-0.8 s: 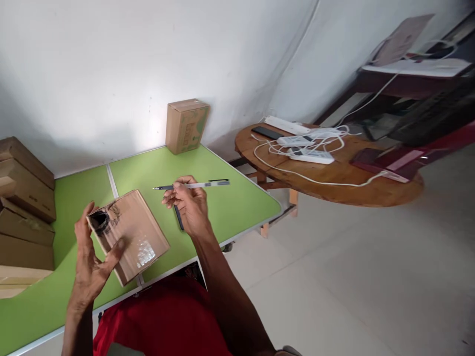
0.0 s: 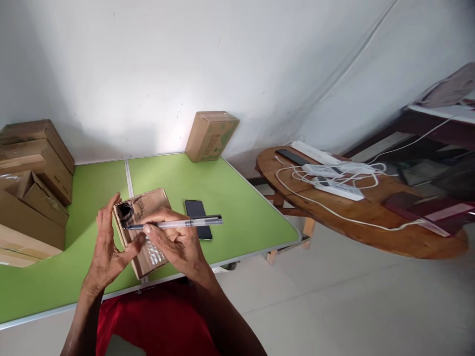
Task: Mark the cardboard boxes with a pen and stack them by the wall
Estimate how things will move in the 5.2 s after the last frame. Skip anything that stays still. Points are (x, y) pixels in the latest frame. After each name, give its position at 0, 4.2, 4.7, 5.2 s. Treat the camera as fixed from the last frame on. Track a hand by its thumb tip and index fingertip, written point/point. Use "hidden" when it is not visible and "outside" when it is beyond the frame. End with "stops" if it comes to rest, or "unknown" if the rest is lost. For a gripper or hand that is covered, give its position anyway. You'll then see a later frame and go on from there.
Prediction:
plain taped cardboard box with a corner hole: (145, 229) (136, 230) (136, 234) (142, 236)
left hand: (140, 232)/(119, 195) (105, 263)/(104, 209) (128, 227)/(115, 203) (131, 227)/(118, 202)
right hand: (144, 227)/(139, 230) (148, 252)/(149, 230) (164, 242)/(157, 226) (187, 226)/(200, 219)

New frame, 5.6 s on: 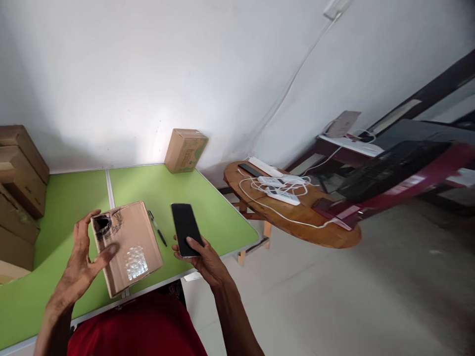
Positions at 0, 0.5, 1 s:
plain taped cardboard box with a corner hole: (128, 247) (119, 252) (109, 258)
black smartphone: (187, 230) (110, 259) (134, 253)
right hand: (182, 233)/(181, 233) (114, 286)/(104, 245) (143, 274)/(127, 241)

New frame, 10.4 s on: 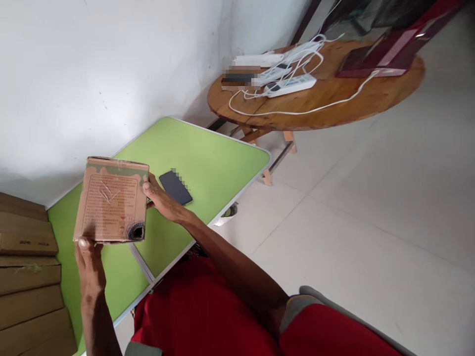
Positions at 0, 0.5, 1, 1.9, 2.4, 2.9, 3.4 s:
cardboard box with green print: (113, 201) (92, 220) (92, 226) (108, 248) (110, 240) (111, 232) (115, 236)
black and clear pen: hidden hidden hidden hidden (150, 197) (172, 161) (118, 198)
left hand: (72, 239)/(93, 213) (30, 245)/(64, 213) unknown
right hand: (139, 180)/(131, 171) (118, 223)/(141, 223) (93, 210)/(112, 192) (62, 231)/(88, 187) (143, 195)/(147, 192) (152, 175)/(154, 180) (91, 210)/(91, 211)

